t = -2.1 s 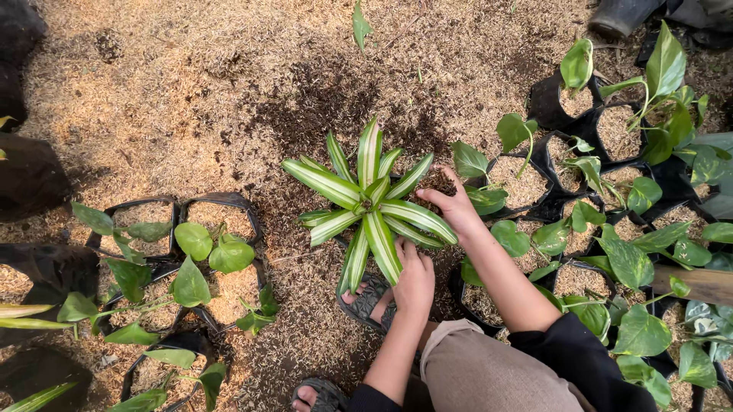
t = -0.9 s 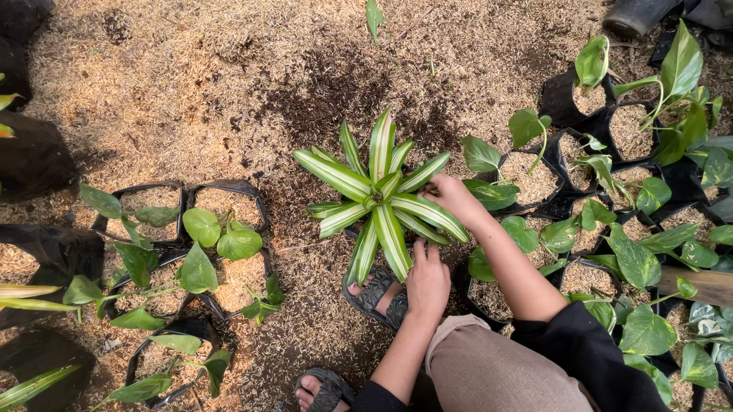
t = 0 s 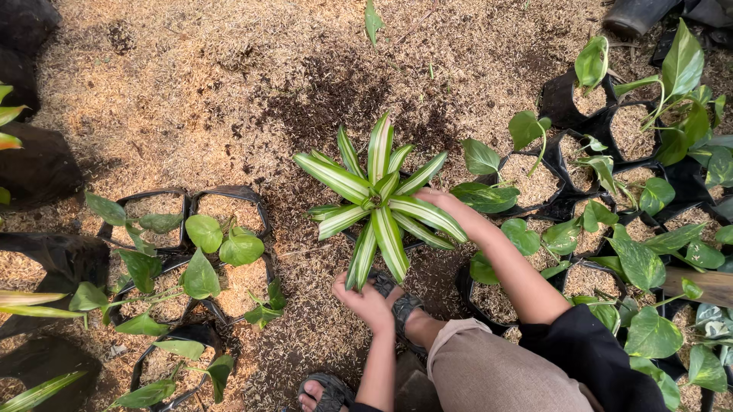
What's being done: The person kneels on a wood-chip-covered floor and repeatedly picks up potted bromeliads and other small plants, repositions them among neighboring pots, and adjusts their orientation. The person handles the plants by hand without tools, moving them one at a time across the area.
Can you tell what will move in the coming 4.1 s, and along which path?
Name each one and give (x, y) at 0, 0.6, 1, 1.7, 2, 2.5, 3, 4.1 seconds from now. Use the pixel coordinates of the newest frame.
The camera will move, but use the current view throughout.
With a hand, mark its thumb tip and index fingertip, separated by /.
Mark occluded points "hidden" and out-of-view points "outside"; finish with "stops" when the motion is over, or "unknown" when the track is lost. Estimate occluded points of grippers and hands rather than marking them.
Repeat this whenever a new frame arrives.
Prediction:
green and cream striped bromeliad in black grow bag: (377, 203) (382, 204) (387, 208) (387, 213) (381, 218) (386, 220) (383, 222) (393, 222)
left hand: (361, 281)/(348, 271) (322, 210)/(293, 210) (358, 229)/(326, 206) (381, 242)/(367, 217) (378, 246)/(363, 221) (385, 247)/(369, 227) (376, 245)/(359, 223) (343, 252)/(316, 231)
right hand: (419, 210)/(407, 198) (387, 146)/(377, 112) (389, 179)/(379, 161) (299, 141)/(283, 138) (341, 238)/(328, 243) (376, 221)/(375, 228) (391, 210)/(377, 230) (358, 145)/(316, 140)

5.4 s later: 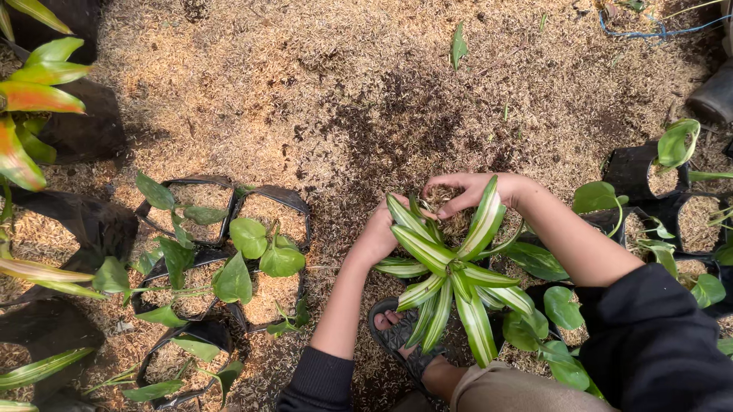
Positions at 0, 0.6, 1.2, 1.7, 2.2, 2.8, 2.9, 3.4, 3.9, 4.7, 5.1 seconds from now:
green and cream striped bromeliad in black grow bag: (448, 262) (446, 265) (451, 262) (449, 256) (451, 259) (445, 243) (446, 247) (441, 248) (443, 254) (471, 266) (471, 266)
left hand: (422, 223)/(423, 218) (422, 222)/(430, 216) (414, 227)/(414, 210) (413, 218)/(420, 207) (406, 219)/(412, 204) (411, 215)/(421, 191) (411, 218)/(423, 194) (378, 228)/(361, 222) (377, 230)/(367, 234) (391, 287)/(401, 295) (383, 305)/(395, 307)
right hand: (442, 217)/(424, 196) (455, 225)/(440, 224) (466, 226)/(451, 230) (459, 223)/(447, 220) (530, 227)/(537, 202) (510, 243)/(506, 231) (504, 243)/(500, 230) (458, 241)/(470, 210) (469, 245)/(472, 235) (488, 211)/(484, 192) (468, 227)/(448, 201)

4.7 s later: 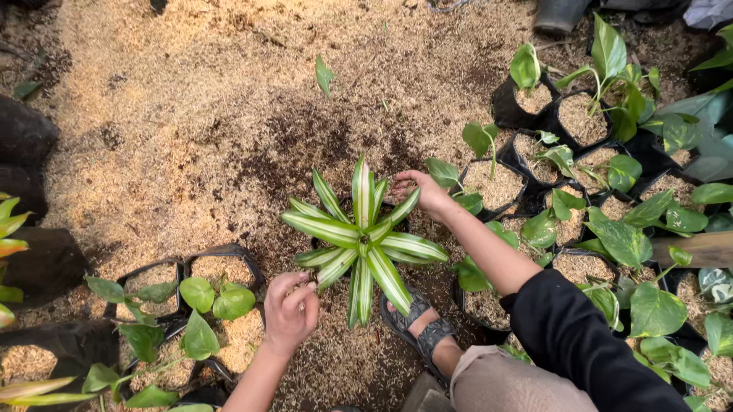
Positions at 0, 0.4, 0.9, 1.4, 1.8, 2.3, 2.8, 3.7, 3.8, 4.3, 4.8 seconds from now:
loose dusty gray-green leaf: hidden hidden hidden (395, 168) (402, 193) (376, 150) stops
left hand: (315, 286)/(312, 286) (324, 307)/(323, 302) (415, 360)/(424, 343) (427, 281)/(416, 246) (420, 274)/(421, 260) (420, 299)/(412, 266) (405, 314)/(414, 298) (350, 292)/(356, 299) (351, 289)/(355, 297) (352, 284)/(355, 294) (330, 283)/(338, 299)
right hand: (405, 192)/(397, 178) (408, 214)/(380, 200) (410, 182)/(412, 165) (417, 165)/(437, 161) (430, 192)/(427, 189) (435, 152)/(438, 150) (414, 268)/(402, 276) (363, 298)/(361, 284) (369, 293)/(363, 277) (376, 280)/(378, 263) (375, 298)/(370, 278)

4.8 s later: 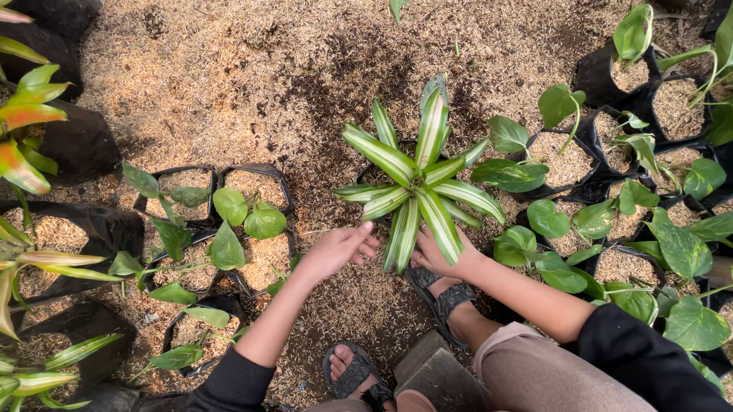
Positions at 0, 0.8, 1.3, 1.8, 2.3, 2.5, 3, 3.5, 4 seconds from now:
left hand: (369, 227)/(373, 245) (333, 161)/(334, 156) (351, 207)/(355, 203) (354, 182)/(392, 196) (335, 190)/(337, 169) (355, 213)/(352, 176) (393, 250)/(389, 209) (379, 235)/(392, 200) (388, 241)/(400, 230)
right hand: (412, 251)/(409, 230) (435, 259)/(420, 249) (414, 253)/(393, 230) (414, 256)/(396, 232) (425, 250)/(415, 222) (423, 249)/(417, 224) (420, 250)/(418, 224) (426, 249)/(433, 221) (436, 242)/(440, 219)

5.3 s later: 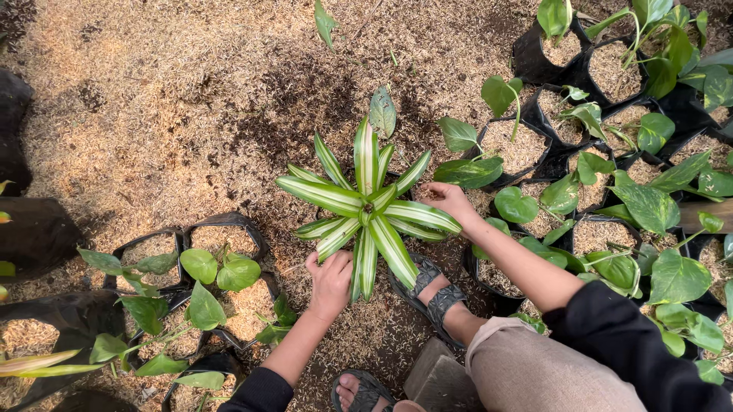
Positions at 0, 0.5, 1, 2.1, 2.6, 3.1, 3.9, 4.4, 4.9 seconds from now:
left hand: (353, 266)/(358, 261) (352, 266)/(359, 261) (352, 263)/(364, 244) (363, 276)/(371, 237) (366, 260)/(382, 232) (365, 264)/(373, 244) (324, 280)/(339, 240) (351, 245)/(339, 225) (347, 232)/(345, 207)
right hand: (420, 202)/(420, 185) (411, 211)/(408, 181) (406, 228)/(393, 197) (400, 240)/(388, 202) (415, 254)/(410, 234) (403, 243)/(400, 213) (405, 230)/(392, 206) (409, 217)/(390, 197) (395, 210)/(377, 191)

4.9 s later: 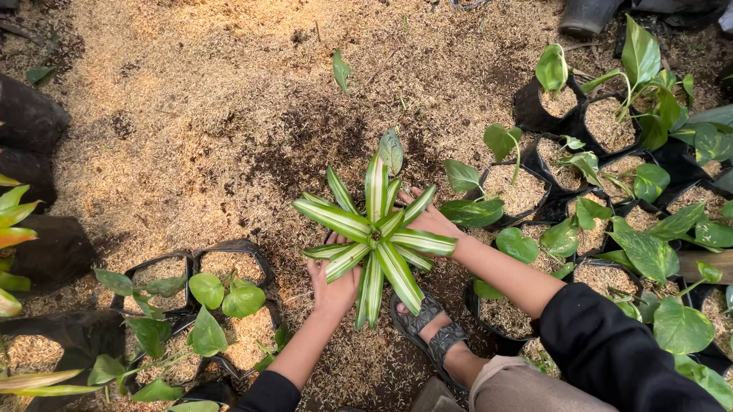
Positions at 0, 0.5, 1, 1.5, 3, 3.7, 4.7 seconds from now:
left hand: (355, 263)/(354, 239) (355, 258)/(352, 238) (359, 271)/(350, 246) (340, 272)/(340, 281) (319, 257)/(318, 264) (319, 263)/(321, 269) (325, 299)/(335, 302)
right hand: (402, 244)/(385, 226) (397, 243)/(381, 226) (405, 247)/(389, 225) (407, 222)/(419, 206) (404, 228)/(409, 229) (415, 218)/(406, 211) (374, 184)/(362, 178)

